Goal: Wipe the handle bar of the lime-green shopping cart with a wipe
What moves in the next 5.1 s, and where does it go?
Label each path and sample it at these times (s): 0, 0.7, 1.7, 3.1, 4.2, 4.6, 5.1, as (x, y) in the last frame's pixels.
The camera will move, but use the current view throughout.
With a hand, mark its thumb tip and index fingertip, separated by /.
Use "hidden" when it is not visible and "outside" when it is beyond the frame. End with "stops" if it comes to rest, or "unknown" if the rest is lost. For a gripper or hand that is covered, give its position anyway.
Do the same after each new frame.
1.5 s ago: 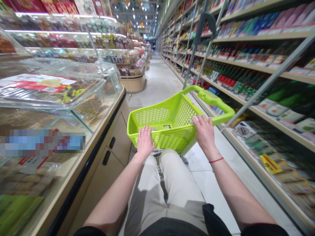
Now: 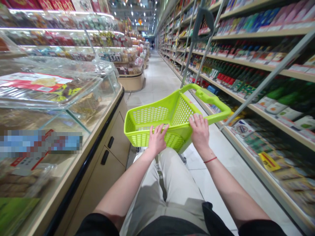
white wipe: (193, 119) (209, 112) (204, 114) (202, 115) (219, 108) (208, 113) (208, 111)
right hand: (195, 127)/(188, 119) (210, 121)/(203, 111) (206, 122)/(199, 114) (208, 123)/(198, 115) (224, 118)/(216, 105) (209, 125)/(205, 110) (216, 120)/(205, 112)

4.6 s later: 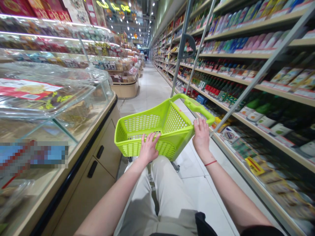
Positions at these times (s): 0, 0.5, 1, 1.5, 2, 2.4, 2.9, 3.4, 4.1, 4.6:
white wipe: (197, 121) (197, 120) (201, 120) (195, 122) (200, 120) (180, 128) (195, 122) (174, 130) (169, 132) (186, 125)
right hand: (198, 133)/(194, 119) (204, 129)/(194, 121) (201, 131)/(198, 119) (201, 129)/(192, 122) (201, 130)/(197, 119) (185, 137)/(176, 129) (197, 131)/(191, 121) (180, 138)/(171, 131) (171, 140)/(165, 132) (190, 133)/(183, 124)

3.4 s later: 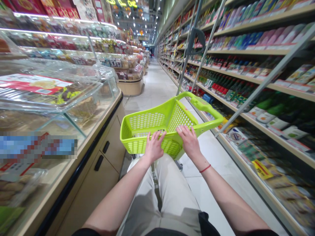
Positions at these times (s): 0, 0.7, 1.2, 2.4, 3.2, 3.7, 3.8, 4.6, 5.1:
white wipe: (179, 128) (175, 130) (192, 124) (193, 125) (183, 126) (173, 129) (166, 131) (187, 126) (162, 132)
left hand: (160, 148)/(166, 133) (160, 148)/(166, 133) (159, 148)/(165, 132) (152, 149)/(154, 133) stops
right hand: (185, 137)/(176, 129) (176, 139)/(171, 130) (196, 132)/(189, 123) (195, 133)/(190, 123) (187, 134)/(180, 126) (173, 137)/(169, 129) (166, 139)/(162, 131) (188, 134)/(184, 125) (165, 140)/(158, 132)

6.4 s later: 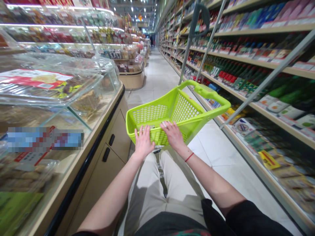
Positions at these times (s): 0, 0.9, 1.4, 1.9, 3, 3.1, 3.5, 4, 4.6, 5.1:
white wipe: (164, 124) (161, 124) (170, 122) (169, 123) (170, 122) (164, 123) (145, 128) (174, 121) (145, 128) (168, 121)
left hand: (152, 141)/(150, 126) (149, 141)/(146, 127) (148, 141)/(146, 128) (148, 140)/(146, 128) (147, 141)/(142, 127) (147, 141)/(142, 127) (147, 140)/(142, 128) (147, 142)/(142, 129) (146, 140)/(142, 128) (145, 142)/(141, 128)
right hand: (167, 131)/(161, 125) (161, 133)/(157, 125) (175, 129)/(167, 122) (171, 130)/(166, 122) (171, 129)/(167, 122) (165, 131)/(160, 124) (144, 136)/(141, 129) (177, 128)/(171, 120) (144, 136)/(141, 129) (170, 129)/(166, 121)

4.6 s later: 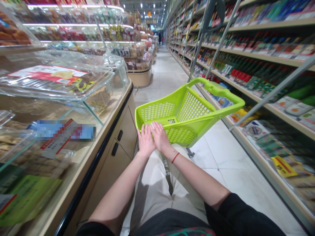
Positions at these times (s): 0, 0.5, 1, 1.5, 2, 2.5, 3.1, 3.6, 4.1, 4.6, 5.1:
white wipe: (153, 125) (177, 120) (155, 124) (174, 121) (181, 117) (175, 119) (191, 114) (190, 118) (223, 104) (219, 106) (229, 109)
left hand: (154, 137)/(150, 125) (153, 139)/(149, 125) (154, 138)/(150, 125) (153, 139)/(150, 126) (153, 138)/(150, 125) (152, 137)/(149, 125) (158, 133)/(154, 119) (177, 131)/(177, 119) stops
right hand: (152, 133)/(149, 126) (179, 127)/(174, 119) (155, 133)/(152, 125) (178, 128)/(171, 120) (182, 124)/(178, 117) (178, 125)/(173, 119) (192, 120)/(187, 115) (191, 127)/(187, 117) (220, 115)/(226, 100) (217, 116)/(214, 104) (220, 118)/(237, 101)

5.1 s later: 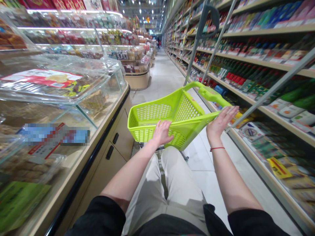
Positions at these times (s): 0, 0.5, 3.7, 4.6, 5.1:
white wipe: (221, 113) (221, 109) hidden (201, 112) (218, 108)

